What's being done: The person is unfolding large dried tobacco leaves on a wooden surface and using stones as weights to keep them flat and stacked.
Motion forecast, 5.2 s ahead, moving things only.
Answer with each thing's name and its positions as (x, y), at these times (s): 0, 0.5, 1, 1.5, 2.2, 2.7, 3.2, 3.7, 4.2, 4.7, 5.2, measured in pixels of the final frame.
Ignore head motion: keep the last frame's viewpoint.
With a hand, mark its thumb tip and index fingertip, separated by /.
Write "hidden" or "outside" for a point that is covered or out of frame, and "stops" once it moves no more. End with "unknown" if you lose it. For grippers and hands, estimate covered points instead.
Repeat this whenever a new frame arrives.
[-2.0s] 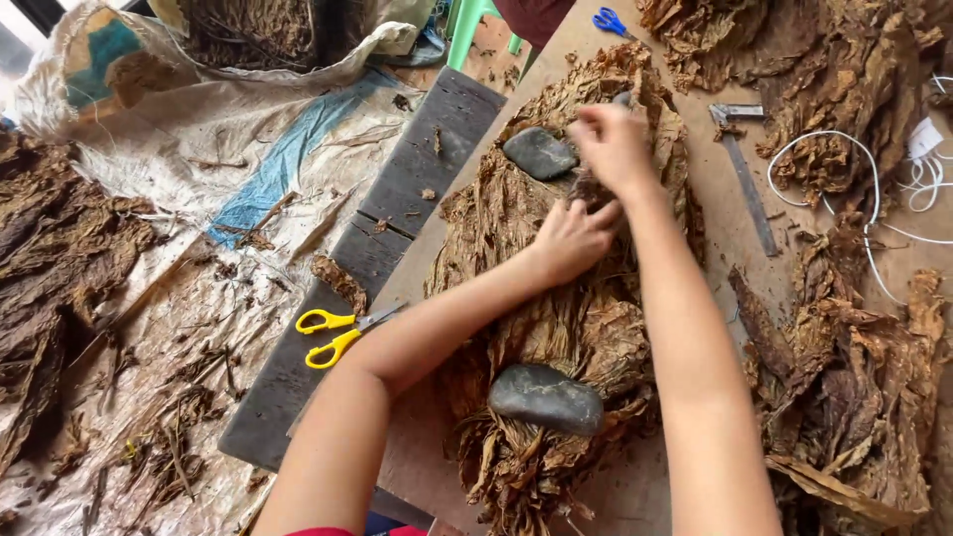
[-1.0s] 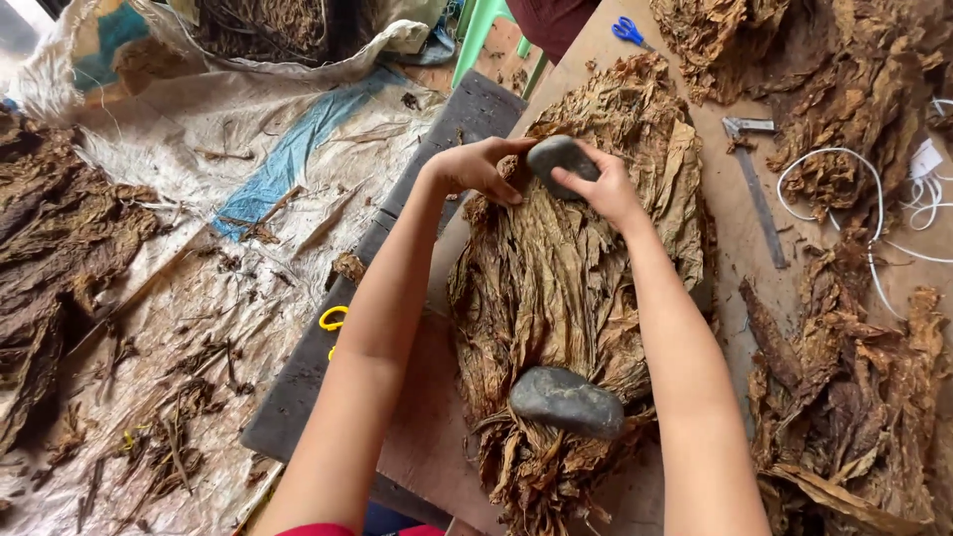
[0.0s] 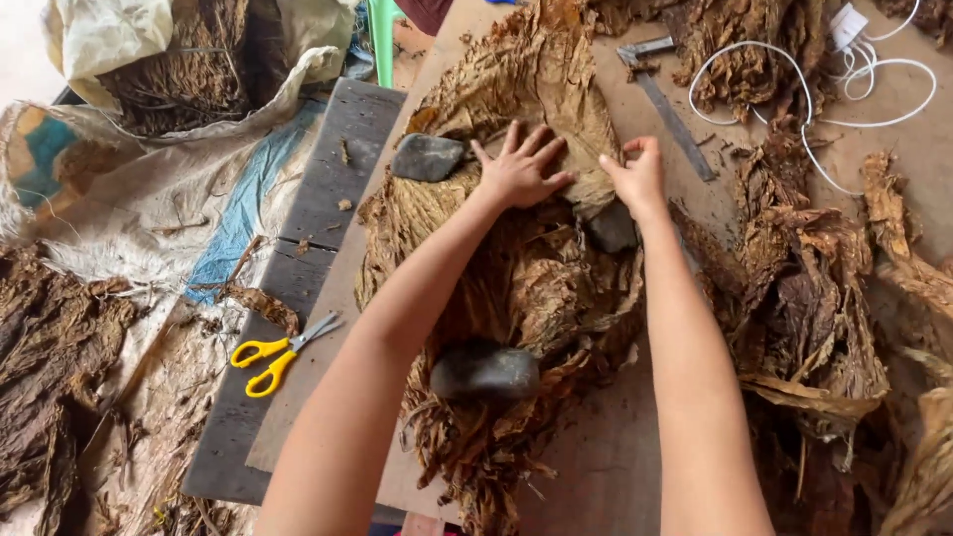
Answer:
small rough greenish-grey stone: (610, 226) (610, 226) (610, 226) (622, 245) (621, 207) stops
smooth dark oval stone: (539, 68) (539, 68) (539, 68) (539, 68) (539, 68) (539, 68) (563, 60) (536, 65) (606, 65) (569, 57) (549, 65)
large pale tan tobacco leaf: (499, 171) (509, 168) (514, 170) (527, 162) (502, 162) (515, 198) (523, 198) (515, 177) (527, 168) (527, 176) (502, 180)
left hand: (573, 174)/(564, 143) (579, 202)/(561, 148) (597, 227)/(608, 188) (600, 237)/(613, 216) (618, 230)/(630, 203) (504, 34)/(502, 19) (564, 69)/(545, 54) (533, 117)/(551, 61) (577, 97)/(612, 47) (551, 83)/(557, 31) (573, 148)/(545, 113)
right hand: (600, 154)/(629, 145) (632, 190)/(635, 187) (644, 182)/(631, 150) (666, 190)/(652, 145) (652, 184)/(669, 155) (484, 173)/(503, 154) (519, 163)/(533, 167) (578, 59)/(591, 45) (634, 4)/outside (542, 142)/(573, 115) (559, 126)/(579, 105)

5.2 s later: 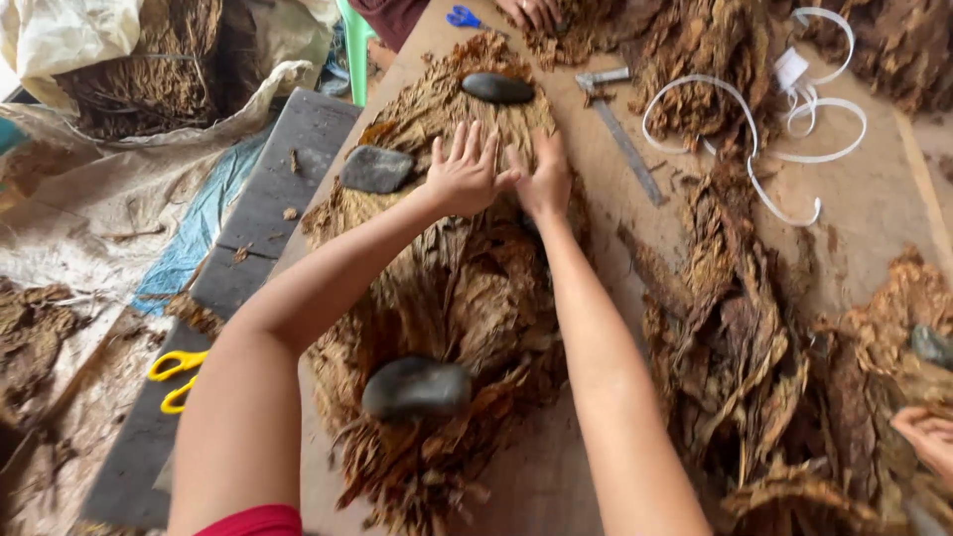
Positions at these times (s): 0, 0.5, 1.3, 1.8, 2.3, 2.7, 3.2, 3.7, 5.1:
large oblong grey stone: (417, 389) (417, 389) (422, 392) (513, 340) (532, 321) (545, 309) (425, 357) (430, 365) (430, 365)
large pale tan tobacco leaf: (454, 201) (454, 201) (439, 229) (444, 238) (428, 254) (420, 266) (429, 267) (448, 241) (448, 241)
left hand: (519, 171)/(496, 136) (490, 226)/(481, 185) (391, 292)/(367, 268) (374, 292)/(356, 239) (362, 333)/(362, 299) (410, 370)/(391, 314) (431, 452)/(420, 388) (461, 260)/(462, 214) (453, 280)/(455, 230)
right hand: (507, 149)/(529, 130) (520, 256)/(530, 218) (418, 419)/(424, 364) (525, 346)/(512, 330) (552, 329)/(519, 302) (567, 336)/(546, 293) (408, 395)/(417, 358) (467, 286)/(480, 242) (941, 337)/(949, 333)

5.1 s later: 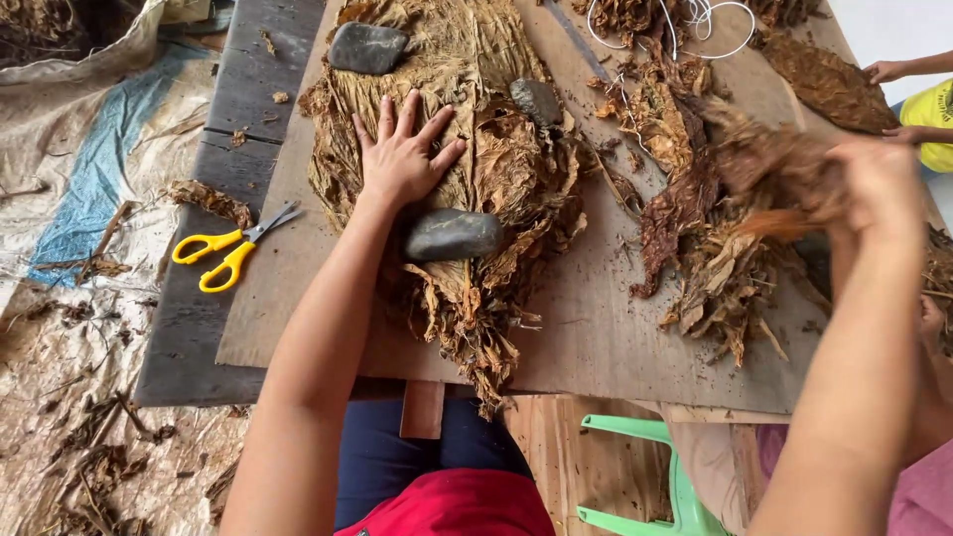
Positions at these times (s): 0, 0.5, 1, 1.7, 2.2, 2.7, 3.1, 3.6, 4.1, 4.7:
large golden-brown tobacco leaf: (782, 171) (863, 82) (823, 76) (651, 190) (640, 207) (643, 263) (646, 241) (659, 265) (637, 280) (651, 270)
left hand: (467, 141)/(452, 103) (459, 135)/(445, 99) (469, 121)/(450, 72) (639, 227)/(609, 196) (571, 333)/(571, 319) (686, 474)/(701, 451) (660, 241)/(614, 224) (636, 279)/(656, 274) (611, 286)/(614, 282) (666, 271)/(653, 242)
right hand: (828, 146)/(833, 143) (913, 134)/(906, 145) (738, 229)/(728, 222) (693, 190)/(694, 163) (608, 298)/(611, 319) (608, 223)/(629, 210) (646, 235)/(624, 238) (653, 274)/(634, 242) (673, 288)/(674, 269) (612, 346)/(595, 334)

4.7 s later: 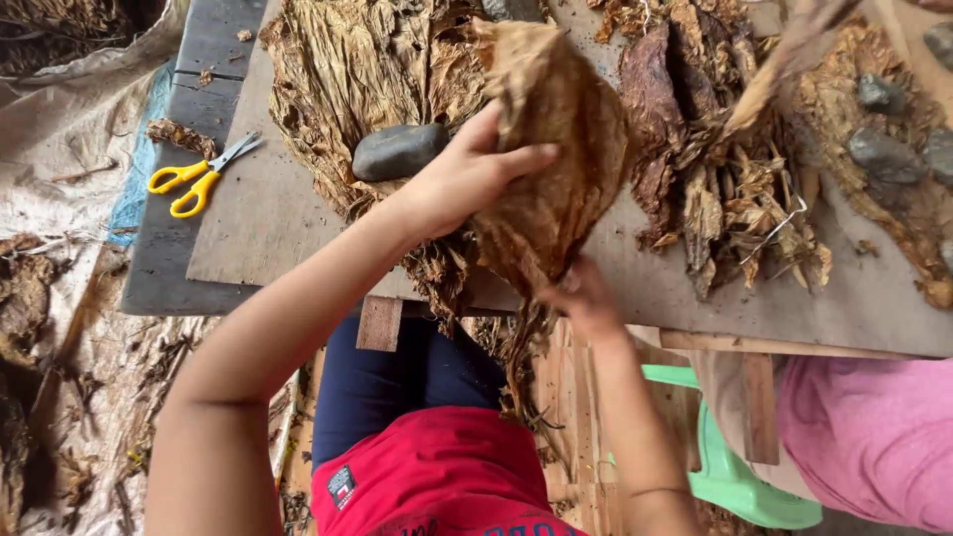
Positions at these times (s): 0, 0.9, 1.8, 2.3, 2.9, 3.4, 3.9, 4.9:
large oblong grey stone: (401, 152) (401, 152) (401, 152) (401, 152) (401, 152) (426, 126) (488, 41) (403, 145)
large golden-brown tobacco leaf: (554, 164) outside outside (459, 2) outside outside (395, 23) (411, 14)
left hand: (556, 159)/(552, 131) outside (400, 16)/outside (415, 60)/outside (421, 47)/outside (414, 37)/outside (443, 132)/(367, 61) outside
right hand: (549, 262)/(536, 252) outside (538, 7)/(516, 17) (572, 80)/(549, 86) (482, 130)/(492, 136) (418, 128)/(418, 130) (517, 24)/(478, 36) outside

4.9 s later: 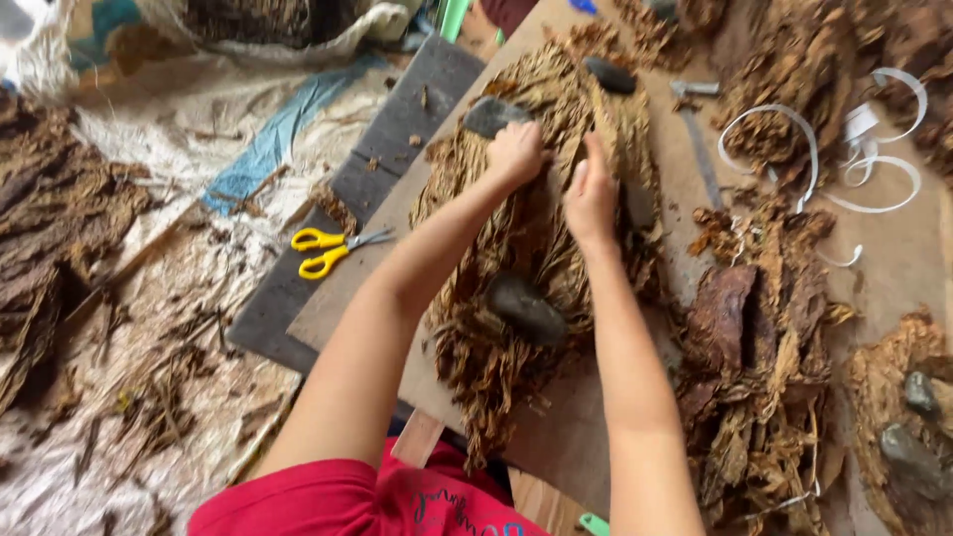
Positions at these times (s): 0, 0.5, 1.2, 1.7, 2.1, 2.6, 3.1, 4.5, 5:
flat angular grey stone: (493, 118) (493, 118) (493, 118) (489, 126) (517, 66) (467, 141) (459, 148) stops
small rough greenish-grey stone: (639, 205) (639, 205) (639, 205) (639, 205) (639, 205) (639, 205) hidden (660, 217) (623, 239)
large golden-brown tobacco leaf: (558, 179) (543, 168) (532, 176) (548, 174) (518, 190) (518, 184) (549, 181) (581, 189) (590, 195)
left hand: (549, 148)/(532, 140) (517, 146)/(536, 146) (482, 181)/(496, 151) (534, 213)/(555, 199) (501, 185)/(518, 131) (448, 177)/(464, 118) (456, 158)/(462, 87) (659, 209)/(661, 194) (608, 267)/(617, 222)
right hand: (581, 164)/(584, 132) (524, 158)/(539, 141) (527, 163)/(544, 150) (492, 137)/(507, 116) (511, 74)/(533, 49) (466, 139)/(475, 118) (586, 169)/(612, 166) (645, 236)/(641, 232) (669, 261)/(657, 262)

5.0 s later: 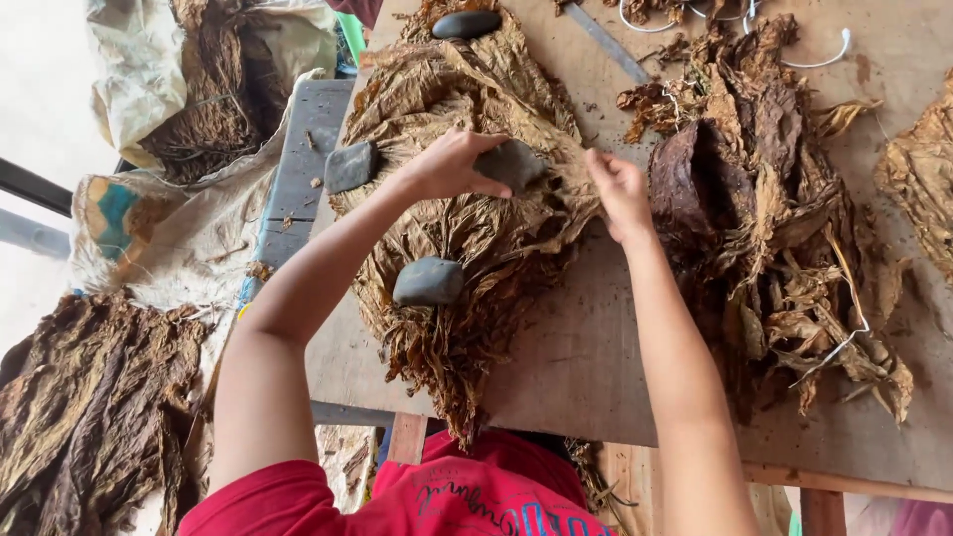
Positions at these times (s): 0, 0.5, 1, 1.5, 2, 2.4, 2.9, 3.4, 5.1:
small rough greenish-grey stone: (511, 165) (557, 199) (537, 196) stops
large golden-brown tobacco leaf: (469, 141) (449, 152) (433, 154) (430, 158) (421, 180) (429, 159) (440, 156) (428, 125) hidden
left hand: (510, 198)/(505, 152) (549, 227)/(562, 176) (390, 88)/(386, 98) (363, 130)/(341, 110) (349, 212)/(349, 204) (369, 132)/(367, 143) (396, 94)/(388, 108) (418, 53)/(408, 75) unknown
right hand: (584, 160)/(580, 166) (590, 188)/(594, 190) (480, 98)/(475, 75) (547, 111)/(570, 80) (519, 197)/(513, 185) (435, 81)/(433, 65) (442, 77)/(448, 64) (468, 22)/(483, 14) unknown

